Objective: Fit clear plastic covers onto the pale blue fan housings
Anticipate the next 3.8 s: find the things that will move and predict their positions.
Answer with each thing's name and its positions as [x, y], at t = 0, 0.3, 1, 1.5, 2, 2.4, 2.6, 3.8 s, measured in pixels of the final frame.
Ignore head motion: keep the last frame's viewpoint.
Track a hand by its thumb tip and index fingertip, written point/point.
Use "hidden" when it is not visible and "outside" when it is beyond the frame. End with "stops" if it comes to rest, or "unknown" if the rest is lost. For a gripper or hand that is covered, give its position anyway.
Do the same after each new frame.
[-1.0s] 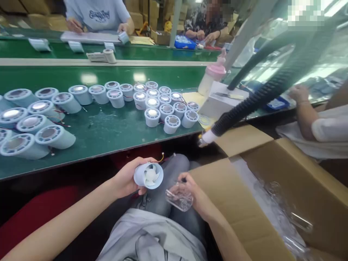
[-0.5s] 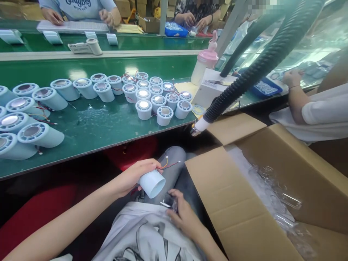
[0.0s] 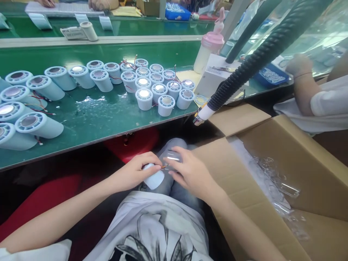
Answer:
pale blue fan housing: [154, 176] [155, 167] [161, 174] [161, 178] [161, 180] [162, 181] [163, 182] [187, 140]
clear plastic cover: [173, 159] [167, 169] [166, 175] [166, 179] [166, 180] [167, 182] [167, 183] [190, 142]
left hand: [162, 166]/[163, 171] [162, 181]/[163, 157] [161, 189]/[168, 157] [159, 196]/[170, 160] [157, 200]/[169, 162] [156, 201]/[169, 163] [155, 203]/[169, 164] [182, 152]/[191, 131]
right hand: [173, 170]/[165, 163] [169, 171]/[172, 177] [172, 189]/[170, 171] [174, 190]/[173, 168] [176, 182]/[174, 167] [177, 169]/[175, 172] [177, 163]/[173, 178] [190, 137]/[181, 146]

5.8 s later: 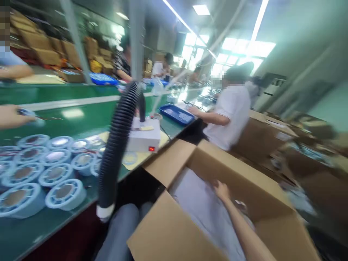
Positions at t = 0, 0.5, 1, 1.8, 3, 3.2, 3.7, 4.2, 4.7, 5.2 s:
pale blue fan housing: [26, 212] [26, 212] outside outside outside outside outside outside outside outside

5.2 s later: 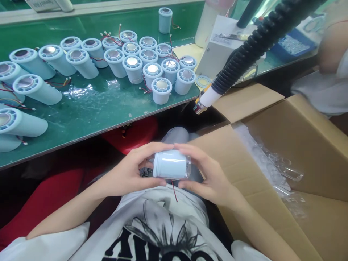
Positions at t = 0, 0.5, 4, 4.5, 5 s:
pale blue fan housing: [115, 62] [115, 62] [115, 62] [107, 63] [97, 106]
clear plastic cover: hidden hidden [138, 159] [153, 162] [175, 168]
left hand: [164, 184]/[175, 147] [163, 191]/[173, 149] outside [114, 63]/[107, 58] [95, 110]/[86, 93]
right hand: [179, 186]/[181, 151] [179, 189]/[180, 155] [137, 163]/[143, 154] unknown

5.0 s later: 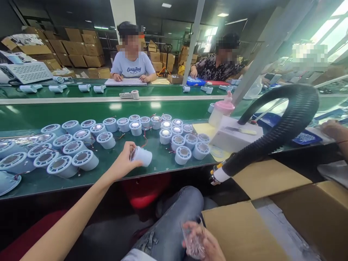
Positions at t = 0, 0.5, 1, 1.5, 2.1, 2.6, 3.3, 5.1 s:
pale blue fan housing: [141, 156] [166, 228] [177, 225] [180, 231] [182, 239] [182, 241] [184, 242] hidden
clear plastic cover: [194, 243] [187, 213] [187, 232] [186, 235] [187, 242] [186, 244] [190, 245] hidden
left hand: [141, 160]/[139, 147] [178, 226]/[178, 226] [179, 253]/[186, 210] [178, 256]/[186, 208] outside/[188, 214] outside/[189, 218] outside/[191, 221] unknown
right hand: [204, 238]/[190, 237] [191, 222]/[177, 216] [191, 221]/[199, 237] [191, 260]/[188, 227] [195, 253]/[191, 224] [197, 231]/[193, 230] [197, 217]/outside unknown

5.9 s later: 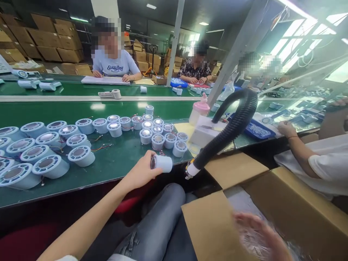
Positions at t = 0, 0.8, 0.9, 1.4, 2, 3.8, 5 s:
pale blue fan housing: [162, 164] [163, 220] [164, 222] [164, 225] [166, 231] [171, 234] hidden
clear plastic cover: [251, 238] [173, 224] [174, 226] [169, 228] [171, 234] [175, 236] hidden
left hand: [162, 167]/[161, 159] [166, 248]/[172, 211] [165, 250]/[174, 210] [161, 248]/[172, 205] outside/[174, 209] outside/[176, 210] unknown
right hand: [253, 226]/[230, 217] [175, 221]/[179, 234] [177, 220]/[181, 233] [176, 249]/[173, 223] [178, 251]/[179, 219] [183, 252]/[176, 213] unknown

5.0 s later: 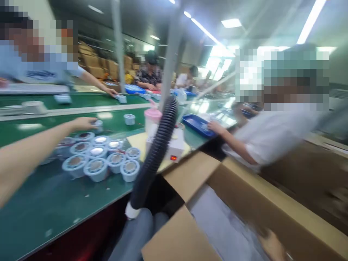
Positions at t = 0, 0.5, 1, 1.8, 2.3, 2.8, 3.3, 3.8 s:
pale blue fan housing: [75, 166] [72, 170] outside outside outside outside outside outside

